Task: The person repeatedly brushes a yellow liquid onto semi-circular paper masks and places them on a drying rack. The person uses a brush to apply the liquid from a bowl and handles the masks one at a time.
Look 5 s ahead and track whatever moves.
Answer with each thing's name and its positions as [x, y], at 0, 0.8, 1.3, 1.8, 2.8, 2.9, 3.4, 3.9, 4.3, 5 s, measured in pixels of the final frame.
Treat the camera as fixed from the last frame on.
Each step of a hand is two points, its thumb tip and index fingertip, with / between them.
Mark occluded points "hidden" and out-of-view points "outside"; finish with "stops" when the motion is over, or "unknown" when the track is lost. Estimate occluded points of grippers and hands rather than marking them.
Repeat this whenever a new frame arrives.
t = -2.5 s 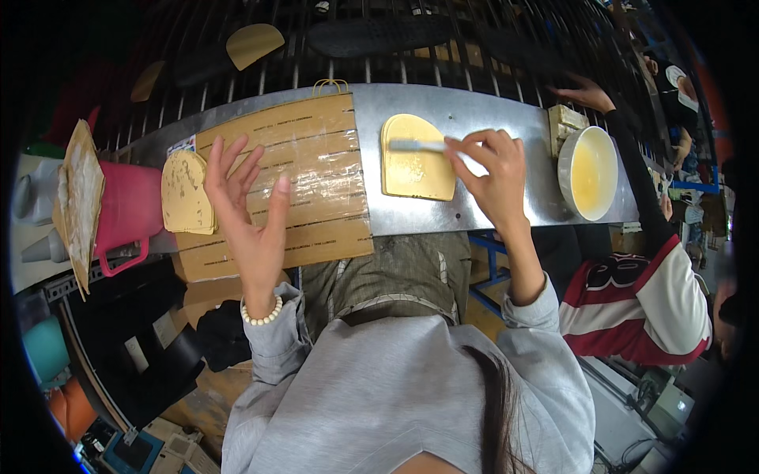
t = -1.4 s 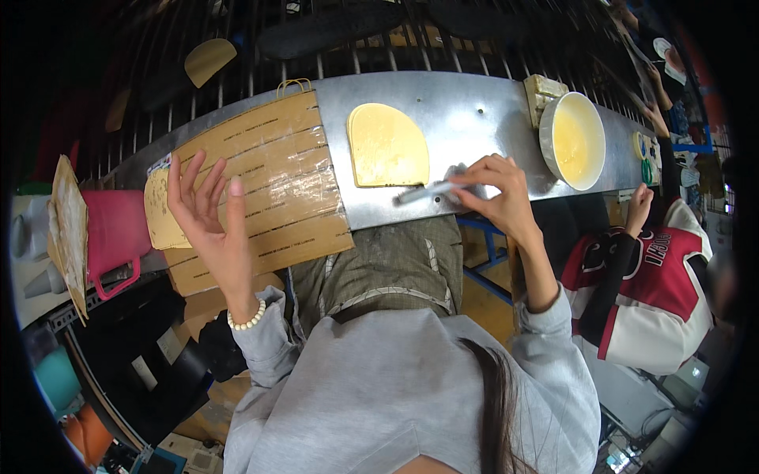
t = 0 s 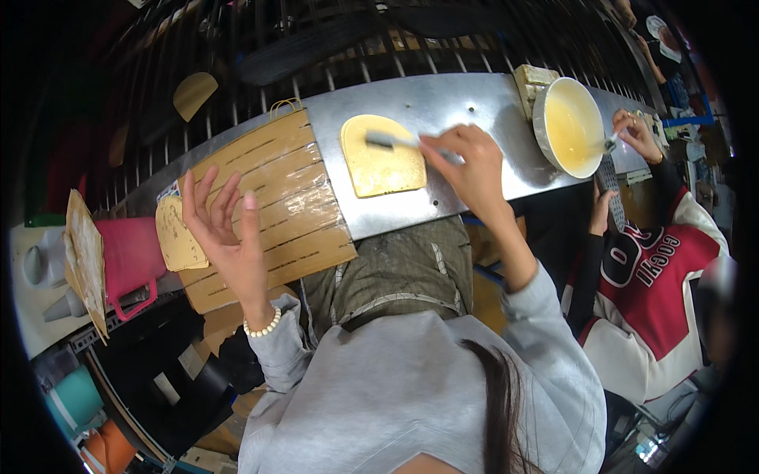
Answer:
gray toothbrush with dark bristles: [409, 145] [447, 135] [401, 120] [500, 135] [468, 146] [468, 146] [451, 146] [464, 146] [481, 140] [425, 116]
yellow semi-circular paper mask: [383, 158] [383, 158] [383, 158] [383, 158] [394, 153] [393, 151] [382, 158] [395, 161] [377, 159] [359, 183]
left hand: [249, 196]/[190, 171] [267, 196]/[202, 165] [272, 199]/[205, 167] [384, 206]/[324, 111] [390, 189]/[439, 120] [386, 189]/[434, 124] [382, 193]/[413, 155] [402, 200]/[424, 152] [392, 214]/[409, 185] [384, 220]/[360, 201]
right hand: [425, 149]/[426, 141] [464, 148]/[466, 141] [417, 121]/[420, 113] [468, 150]/[465, 147] [435, 171]/[425, 166] [433, 174]/[424, 167] [434, 182]/[417, 173] [449, 172]/[438, 161] [467, 167]/[456, 157] [410, 140]/[386, 136]

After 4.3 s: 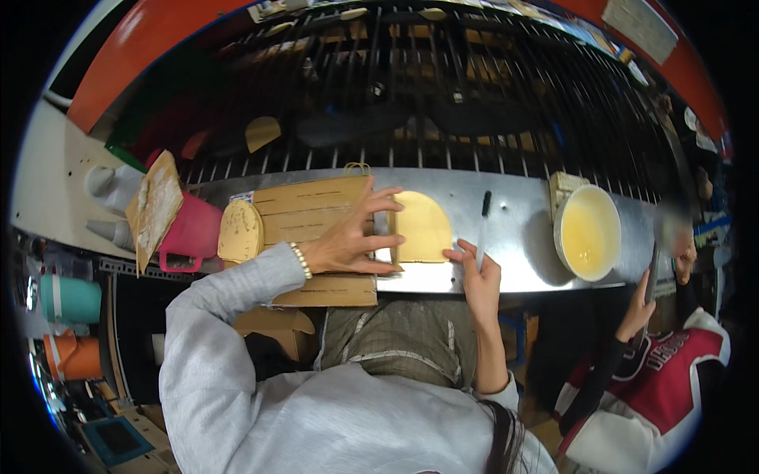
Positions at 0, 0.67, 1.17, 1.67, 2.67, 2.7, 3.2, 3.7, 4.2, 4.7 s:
gray toothbrush with dark bristles: [483, 230] [435, 199] [444, 197] [465, 201] [516, 233] [518, 233] [598, 249] [610, 267] [626, 271] [636, 293]
yellow semi-circular paper mask: [393, 229] [375, 244] [296, 154] [362, 116] [360, 123] [361, 124] [307, 128] stops
left hand: [392, 273]/[406, 242] [385, 278]/[365, 243] [289, 153]/[273, 123] [378, 126]/[375, 100] [391, 113]/[385, 102] [389, 108]/[382, 99] [424, 160]/[404, 96] [414, 275]/[439, 194] [402, 280]/[420, 199] [407, 267]/[399, 179]
right hand: [466, 251]/[460, 244] [419, 215]/[403, 211] [424, 215]/[410, 213] [445, 219]/[428, 213] [498, 244]/[479, 237] [499, 245]/[480, 237] [584, 277]/[575, 261] [613, 286]/[614, 271] [627, 290]/[626, 287] [636, 315]/[644, 309]

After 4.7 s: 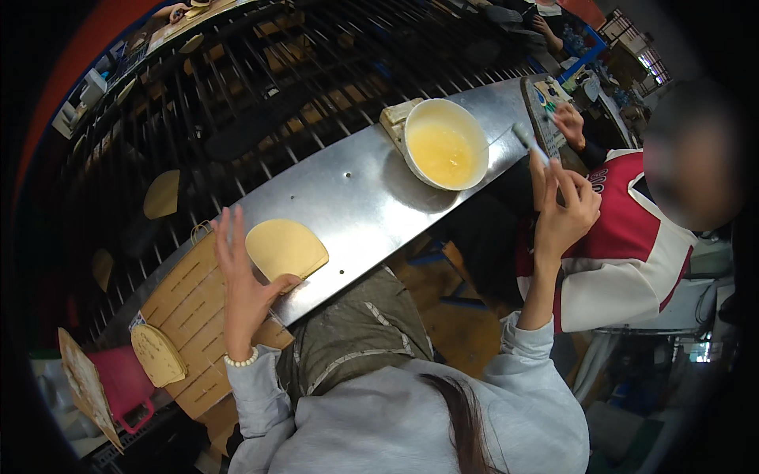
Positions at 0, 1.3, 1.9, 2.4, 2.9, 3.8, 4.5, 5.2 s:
gray toothbrush with dark bristles: [537, 153] [312, 266] [277, 235] [314, 290] [331, 260] [365, 251] [305, 198] [330, 207]
left hand: [301, 277]/[238, 209] [182, 343]/[182, 321] [177, 342]/[171, 319] [167, 352]/[164, 330] [171, 343]/[165, 321] [303, 287]/[237, 237] [303, 296]/[235, 248] [293, 303]/[202, 257]
right hand: [550, 172]/[555, 162] [330, 256]/[313, 254] [292, 226]/[283, 221] [337, 268]/[318, 271] [354, 252]/[342, 251] [380, 241]/[373, 236] [320, 194]/[315, 188] [349, 204]/[342, 200]

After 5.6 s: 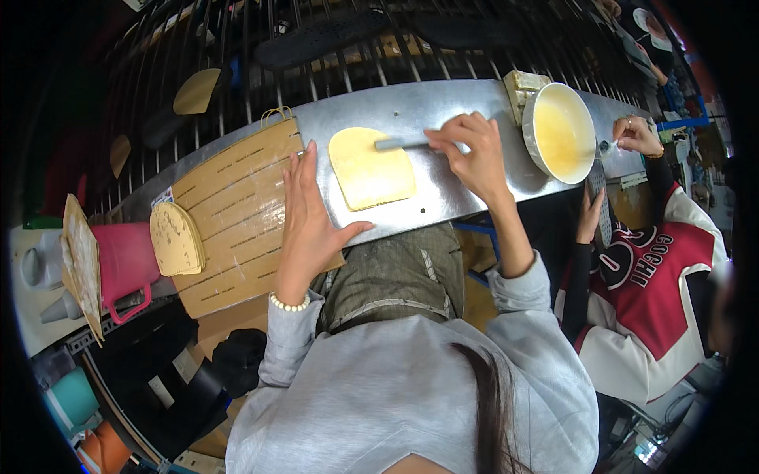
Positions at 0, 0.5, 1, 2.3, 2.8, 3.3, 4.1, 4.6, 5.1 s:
gray toothbrush with dark bristles: [416, 142] [429, 178] [454, 175] [437, 169] [458, 169] [464, 162] [470, 167] stops
yellow semi-circular paper mask: [371, 169] [371, 169] [371, 169] [369, 173] [262, 109] [317, 38] [320, 39] [321, 43] [317, 38]
left hand: [366, 225]/[310, 146] [362, 212]/[306, 137] [365, 210]/[390, 113] [367, 205]/[402, 144] [309, 158]/[250, 54] [327, 60]/[305, 11] [326, 59]/[323, 31] [322, 68]/[325, 24] [325, 59]/[322, 33]
right hand: [436, 142]/[430, 135] [446, 179]/[441, 172] [417, 208]/[423, 188] [406, 196]/[413, 182] [423, 197]/[426, 181] [447, 179]/[449, 168] stops

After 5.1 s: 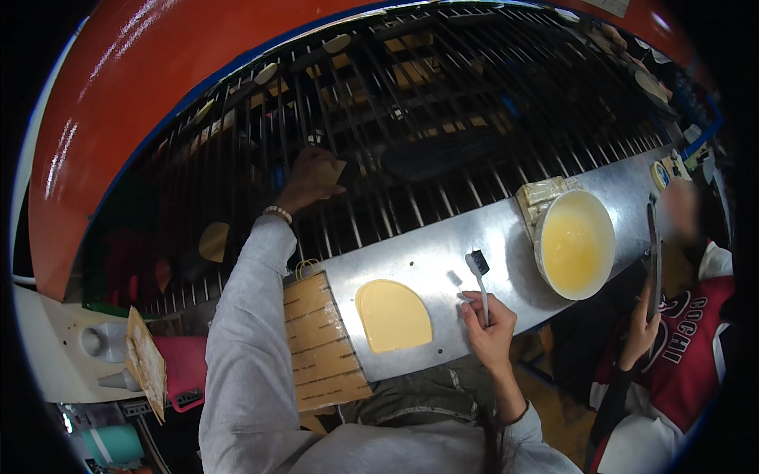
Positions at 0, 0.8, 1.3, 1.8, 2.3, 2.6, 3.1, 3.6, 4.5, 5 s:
gray toothbrush with dark bristles: [483, 289] [483, 289] [491, 282] [488, 280] [501, 293] [516, 305] [490, 300] [567, 319] [570, 299] [582, 296]
yellow semi-circular paper mask: [330, 173] [316, 192] [275, 222] stops
left hand: [341, 192]/[334, 165] [342, 188]/[343, 133] [338, 202]/[342, 168] [341, 210]/[331, 176] [218, 163]/[331, 120] [225, 249]/[263, 293] [295, 336]/[317, 360] [298, 356]/[322, 379] [293, 323]/[305, 320] [300, 327]/[312, 329]
right hand: [464, 308]/[465, 296] [464, 307]/[465, 296] [472, 303]/[469, 293] [470, 302]/[469, 292] [482, 314]/[477, 302] [494, 326]/[488, 314] [472, 321]/[465, 312] [547, 338]/[547, 320] [565, 323]/[559, 308] [582, 320]/[571, 307]

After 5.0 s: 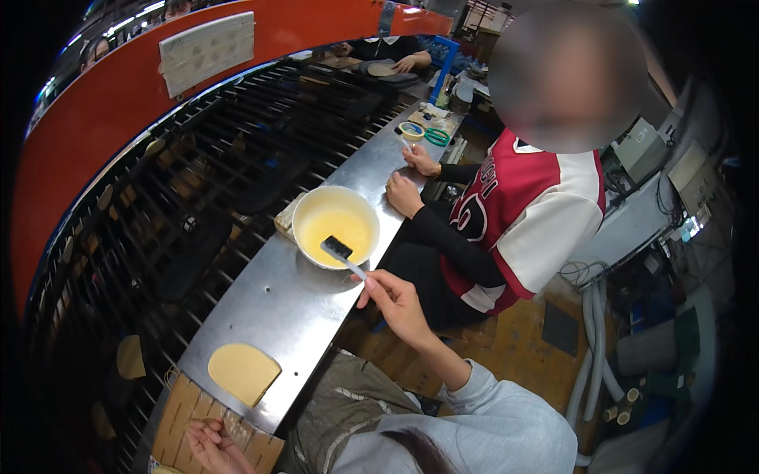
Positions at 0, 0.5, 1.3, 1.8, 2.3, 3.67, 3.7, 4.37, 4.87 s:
gray toothbrush with dark bristles: [352, 267] [393, 223] [386, 220] [402, 173] [385, 221] [431, 150] [431, 151] [445, 135] [296, 324]
left hand: [183, 425]/[193, 423] [187, 448]/[210, 444] [280, 386]/[220, 334] [280, 388]/[218, 334] [256, 377]/[182, 345] [204, 414]/[155, 401] [204, 415]/[155, 401] [213, 415]/[164, 404] [234, 417]/[221, 407]
right hand: [365, 282]/[353, 281] [411, 223]/[404, 216] [405, 217]/[395, 212] [424, 186]/[420, 174] [407, 222]/[393, 216] [443, 159]/[439, 165] [442, 161]/[438, 166] [458, 150]/[454, 156] [314, 307]/[300, 304]

